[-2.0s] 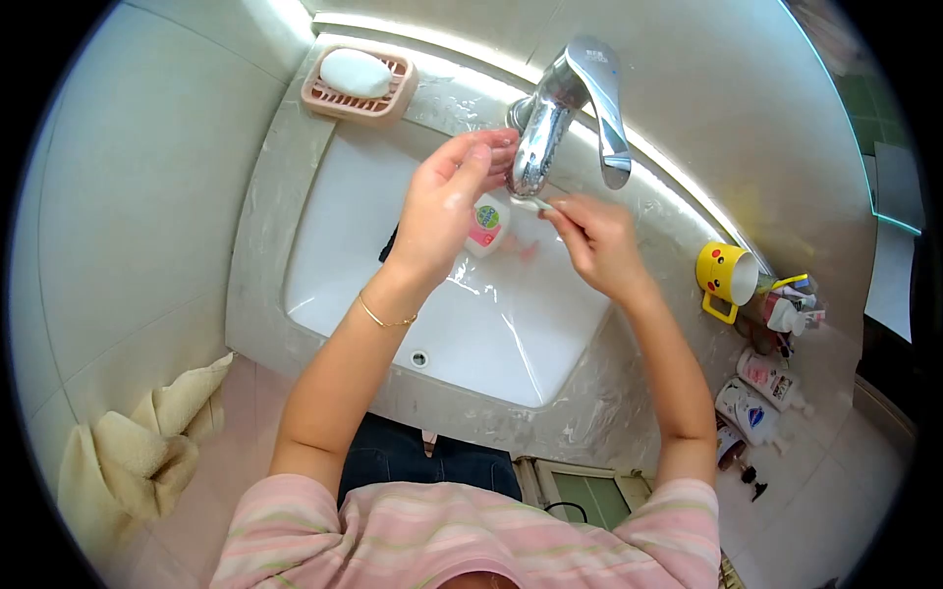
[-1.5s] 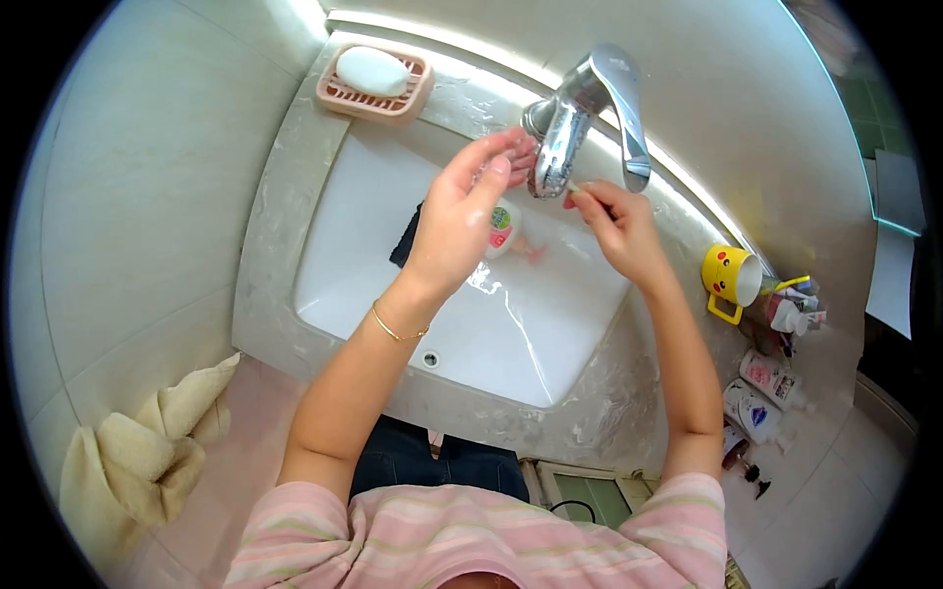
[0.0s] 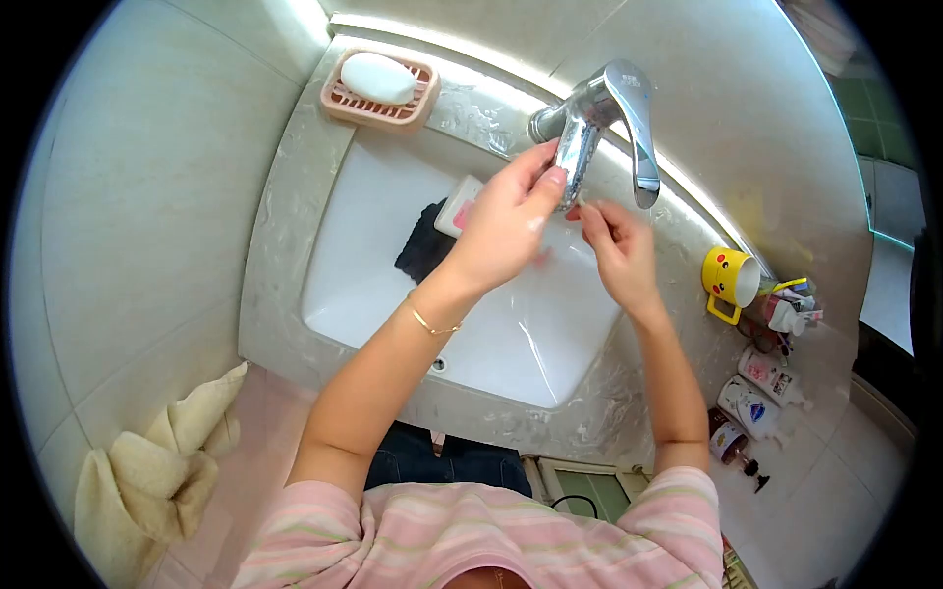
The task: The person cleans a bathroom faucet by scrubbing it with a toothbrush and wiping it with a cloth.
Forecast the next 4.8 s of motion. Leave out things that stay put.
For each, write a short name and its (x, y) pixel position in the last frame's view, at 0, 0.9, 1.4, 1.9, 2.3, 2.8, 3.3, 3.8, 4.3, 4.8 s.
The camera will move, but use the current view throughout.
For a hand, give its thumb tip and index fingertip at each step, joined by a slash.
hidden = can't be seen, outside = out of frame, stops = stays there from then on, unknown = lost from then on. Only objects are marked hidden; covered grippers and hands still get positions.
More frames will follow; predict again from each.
mint green toothbrush: (584, 209) (604, 248) (580, 222) (562, 176) (543, 141) (514, 131) (500, 118) (485, 52) (516, 30) (508, 28)
left hand: (566, 167)/(572, 154) (609, 131)/(598, 154) (575, 175)/(555, 210) (576, 133)/(554, 133) (554, 104)/(541, 110) (577, 102)/(559, 129) (575, 118)/(548, 123) (557, 93)/(550, 86) (563, 95)/(562, 90) (558, 90)/(554, 84)
right hand: (585, 213)/(573, 219) (612, 249)/(580, 254) (586, 231)/(565, 241) (565, 203)/(536, 240) (631, 222)/(591, 220) (648, 119)/(623, 157) (654, 121)/(624, 170) (652, 117)/(625, 162) (656, 121)/(624, 173) (657, 118)/(633, 168)

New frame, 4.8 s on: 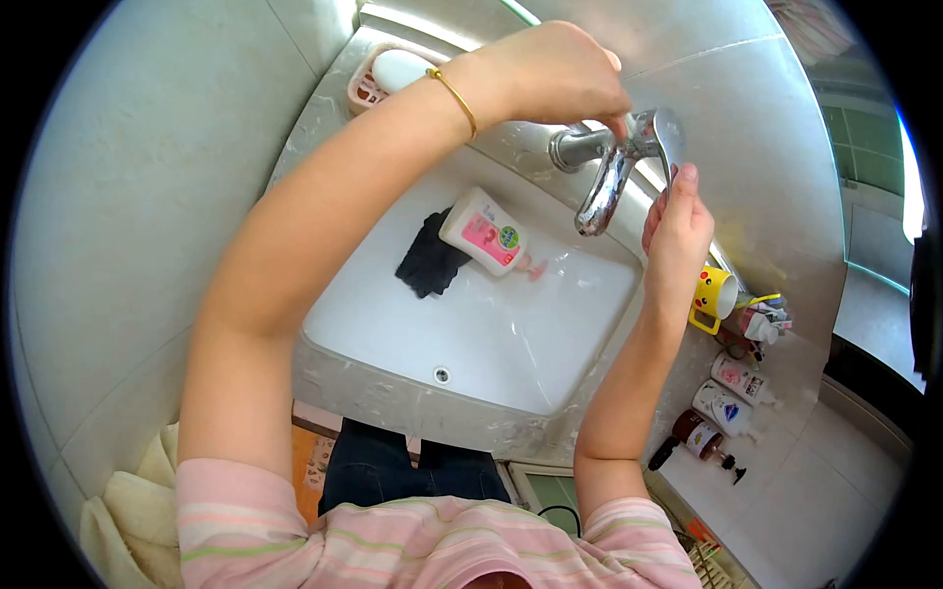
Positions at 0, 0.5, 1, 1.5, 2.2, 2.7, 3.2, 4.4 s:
mint green toothbrush: (567, 56) (560, 47) (565, 199) (584, 181) (582, 171) (555, 188) (543, 186) (545, 189)
left hand: (606, 125)/(599, 117) (622, 103)/(599, 87) (606, 126)/(605, 153) (622, 118)/(615, 155) (619, 116)/(604, 151) (595, 129)/(591, 163) (579, 125)/(569, 166) (568, 135)/(568, 170)
right hand: (691, 164)/(662, 203) (689, 188)/(663, 202) (618, 129)/(647, 109) (625, 158)/(632, 134) (631, 154)/(633, 137) (631, 149)/(629, 120) (641, 149)/(637, 119) (622, 156)/(612, 124)

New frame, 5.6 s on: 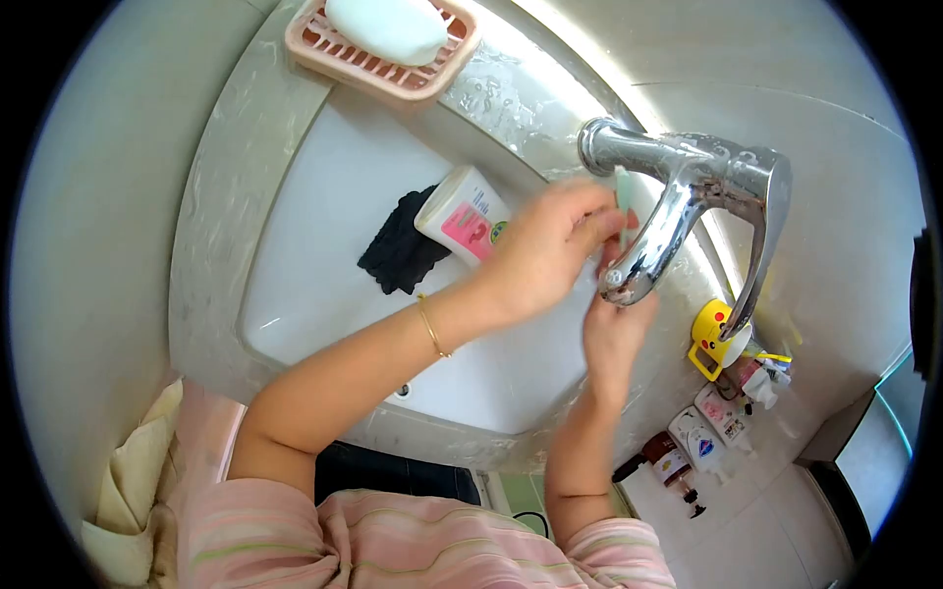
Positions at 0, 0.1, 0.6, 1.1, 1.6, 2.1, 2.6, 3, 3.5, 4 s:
mint green toothbrush: (622, 236) (659, 232) (659, 214) (649, 203) (681, 211) (629, 203) (616, 204) (610, 198) (670, 207) (645, 200)
left hand: (616, 220)/(612, 231) (596, 183)/(602, 194) (599, 187)/(611, 154) (585, 174)/(599, 145) (573, 182)/(604, 132) (565, 173)/(597, 124) (556, 163)/(591, 112) (557, 160)/(595, 115) (570, 179)/(620, 138) (580, 187)/(625, 137)
right hand: (607, 257)/(604, 245) (649, 247)/(647, 231) (664, 232)/(662, 215) (640, 224)/(639, 205) (666, 219)/(658, 208) (617, 202)/(618, 202) (611, 199)/(625, 244) (611, 183)/(618, 217) (665, 207)/(643, 216) (640, 194)/(638, 183)

